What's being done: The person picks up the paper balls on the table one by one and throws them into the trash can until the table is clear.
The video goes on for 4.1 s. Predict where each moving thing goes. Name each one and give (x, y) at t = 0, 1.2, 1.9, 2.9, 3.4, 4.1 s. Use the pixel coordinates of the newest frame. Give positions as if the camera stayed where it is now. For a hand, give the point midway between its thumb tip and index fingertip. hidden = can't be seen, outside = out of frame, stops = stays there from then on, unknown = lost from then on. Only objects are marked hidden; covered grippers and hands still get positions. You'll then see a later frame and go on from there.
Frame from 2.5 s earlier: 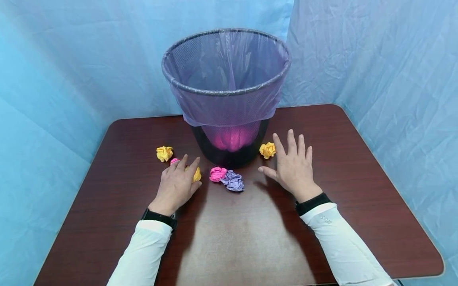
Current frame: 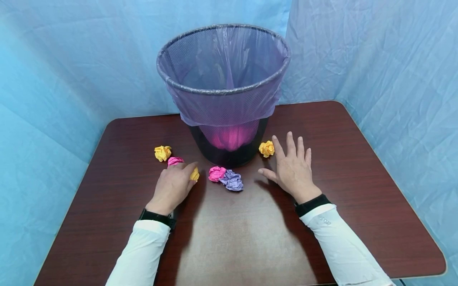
yellow crumpled paper ball: (194, 174) (187, 167) (183, 159) (171, 142) (164, 131) (154, 114)
left hand: (198, 173) (192, 165) (188, 158) (177, 140) (169, 128) (160, 111)
right hand: (268, 153) (268, 148) (269, 144) (270, 136) (270, 132) (271, 129)

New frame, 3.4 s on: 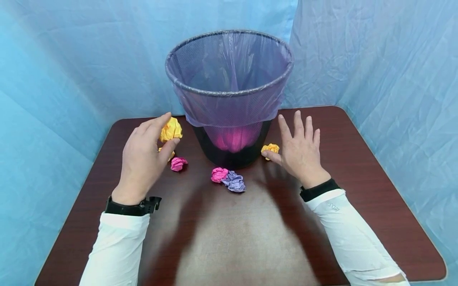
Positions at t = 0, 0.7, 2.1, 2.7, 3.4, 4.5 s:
yellow crumpled paper ball: (171, 130) (163, 114) (170, 68) (181, 56) (191, 59) (196, 68)
left hand: (176, 128) (168, 111) (175, 64) (186, 53) (196, 55) (201, 69)

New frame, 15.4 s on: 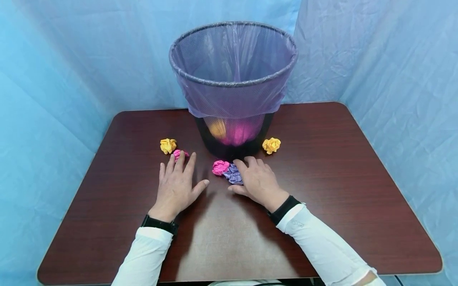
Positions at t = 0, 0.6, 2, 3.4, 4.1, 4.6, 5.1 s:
purple crumpled paper ball: (235, 174) (232, 175) (233, 177) (253, 161) (262, 150) (268, 143) (275, 133)
left hand: (203, 167) (202, 168) (201, 166) (196, 154) (194, 147) (192, 140) unknown
right hand: (234, 174) (233, 175) (234, 178) (253, 162) (262, 152) (268, 144) (275, 134)

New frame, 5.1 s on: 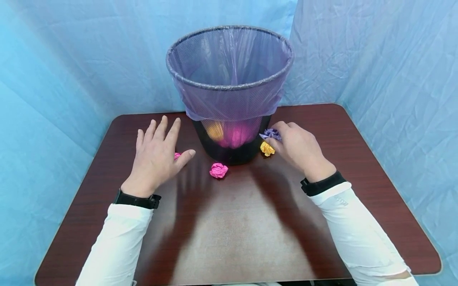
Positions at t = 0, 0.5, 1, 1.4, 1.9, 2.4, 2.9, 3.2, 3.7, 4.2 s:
purple crumpled paper ball: (272, 135) (278, 126) (284, 116) (292, 107) (300, 96) (308, 80) (313, 62) (306, 52) (288, 48) (274, 52)
right hand: (272, 136) (277, 128) (285, 117) (292, 108) (297, 96) (306, 81) (310, 63) (305, 53) (287, 47) (272, 51)

